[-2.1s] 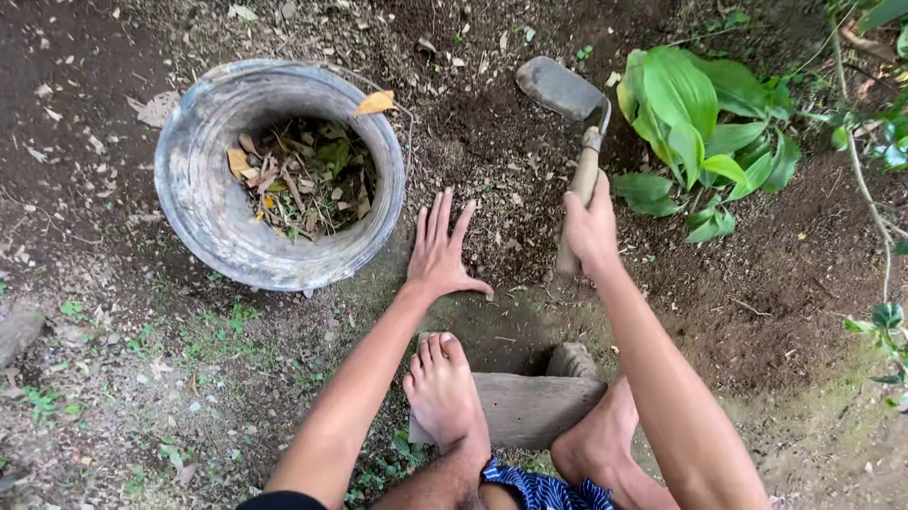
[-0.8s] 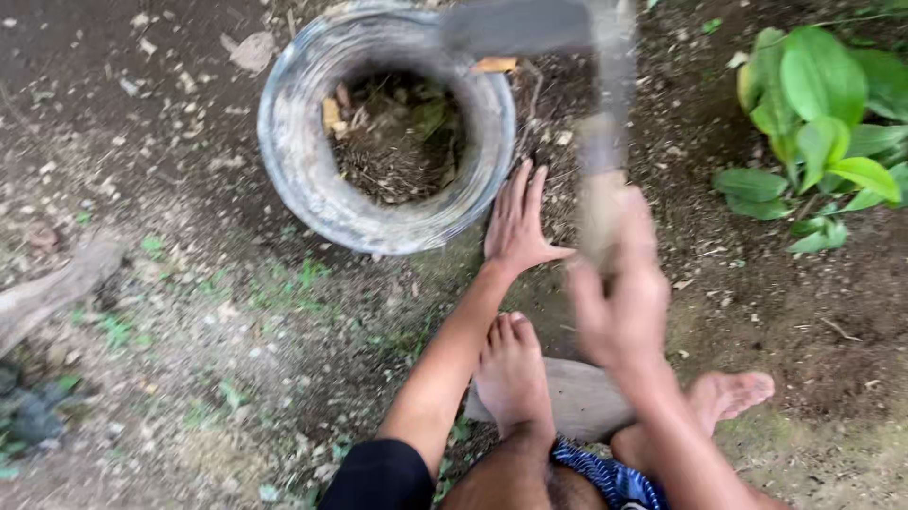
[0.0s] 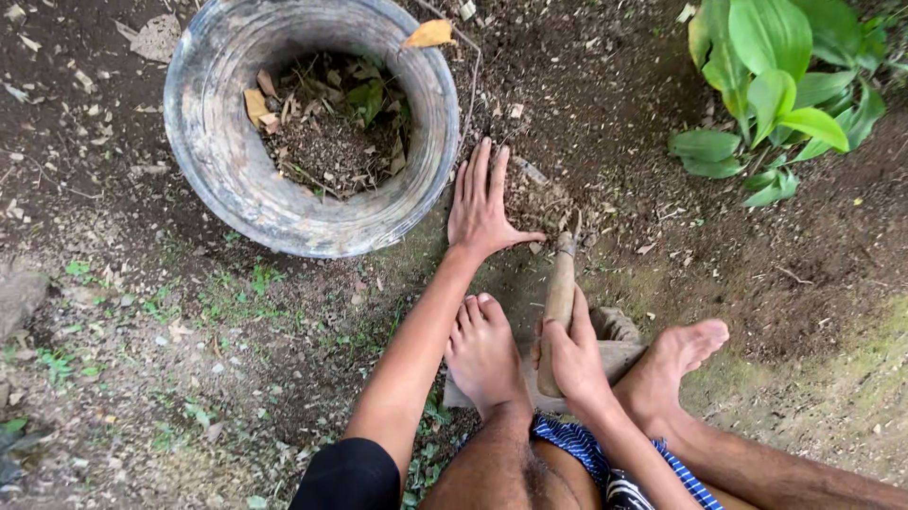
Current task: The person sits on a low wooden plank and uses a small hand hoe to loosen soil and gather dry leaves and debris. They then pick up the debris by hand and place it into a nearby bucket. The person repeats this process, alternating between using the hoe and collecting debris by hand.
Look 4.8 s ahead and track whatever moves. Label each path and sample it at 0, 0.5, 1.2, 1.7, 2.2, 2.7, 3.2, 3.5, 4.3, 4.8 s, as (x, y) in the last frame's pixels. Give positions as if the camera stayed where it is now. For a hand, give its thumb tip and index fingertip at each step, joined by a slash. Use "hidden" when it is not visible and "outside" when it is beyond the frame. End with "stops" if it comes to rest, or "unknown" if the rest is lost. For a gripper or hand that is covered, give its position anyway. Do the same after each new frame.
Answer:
small hand hoe with wooden handle: (565, 262) (648, 204) (626, 57) (562, 36) (665, 169) (596, 211) (568, 245) (633, 208) (615, 148) (672, 250)
left hand: (552, 241)/(506, 132) (559, 220)/(492, 124) (561, 218)/(493, 113) (530, 163)/(452, 110) (545, 180)/(499, 128) (554, 235)/(489, 137) (553, 225)/(480, 137) (554, 222)/(481, 133) (549, 227)/(487, 137) (552, 271)/(544, 166)
right hand: (545, 318)/(565, 272) (621, 318)/(651, 251) (582, 196)/(623, 119) (555, 103)/(574, 61) (627, 249)/(656, 208) (573, 279)/(598, 242) (567, 318)/(575, 282) (622, 320)/(638, 262) (564, 293)/(622, 246) (646, 276)/(637, 273)

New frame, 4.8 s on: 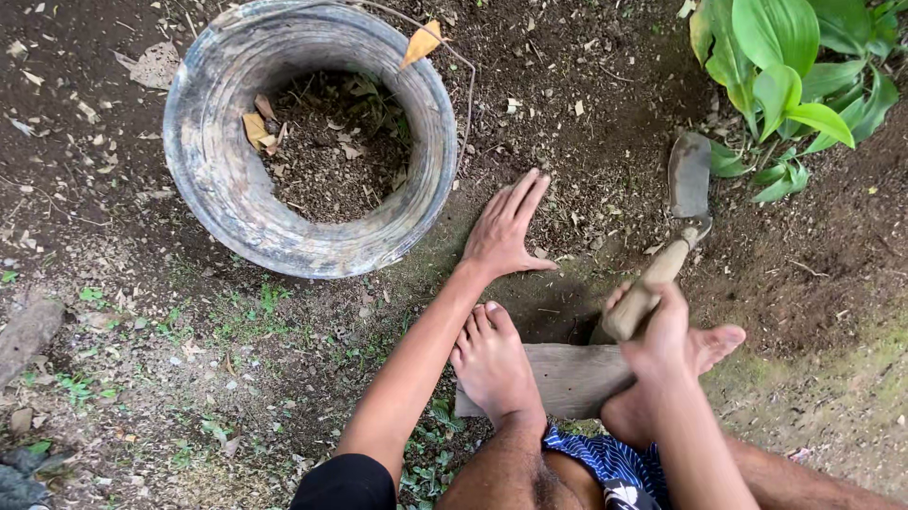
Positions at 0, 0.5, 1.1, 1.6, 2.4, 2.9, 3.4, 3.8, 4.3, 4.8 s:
small hand hoe with wooden handle: (681, 244) (598, 268) (642, 235) (509, 151) (593, 113) (600, 170) (538, 93) (612, 189) (593, 218) (599, 239)
left hand: (559, 270)/(545, 164) (554, 266)/(535, 156) (561, 240)/(506, 138) (559, 232)/(514, 134) (539, 196)/(471, 122) (526, 152)/(477, 95) (450, 186)/(458, 158) (476, 232)/(447, 189) (561, 230)/(510, 129) (562, 232)/(501, 131)
right hand: (655, 272)/(646, 269) (575, 270)/(575, 277) (628, 260)/(618, 247) (505, 247)/(509, 157) (576, 137)/(578, 117) (587, 206)/(603, 154) (536, 136)/(544, 87) (601, 217)/(607, 179) (572, 245)/(584, 221) (591, 271)/(586, 257)

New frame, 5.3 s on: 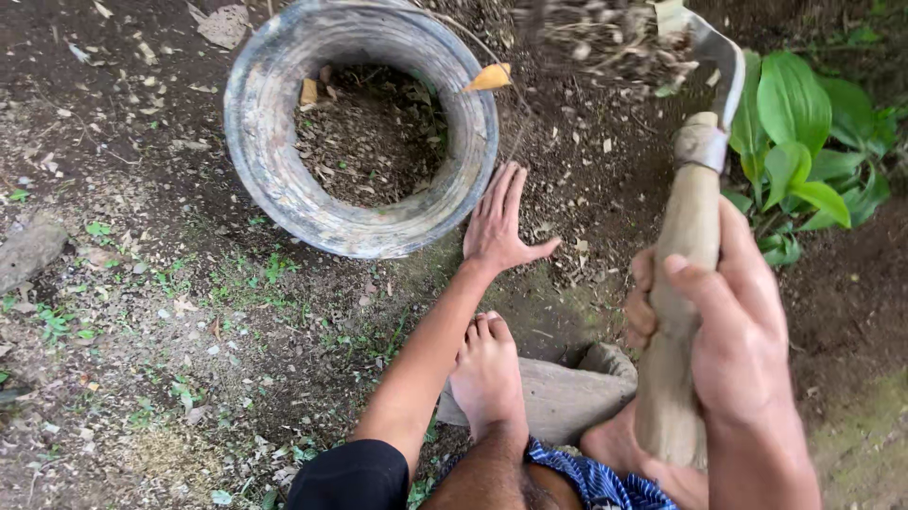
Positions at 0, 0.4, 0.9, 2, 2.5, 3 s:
small hand hoe with wooden handle: (697, 170) (493, 190) (691, 172) (648, 126) (649, 242) (741, 286)
left hand: (567, 245)/(523, 157) (530, 212)/(523, 153) (557, 221)/(535, 140) (544, 269)/(536, 190) (508, 295)/(508, 225) unknown
right hand: (671, 266)/(671, 195) (488, 256)/(523, 195) (665, 178)/(677, 164) (617, 177)/(655, 137) (635, 331)/(660, 285) (705, 367)/(718, 350)

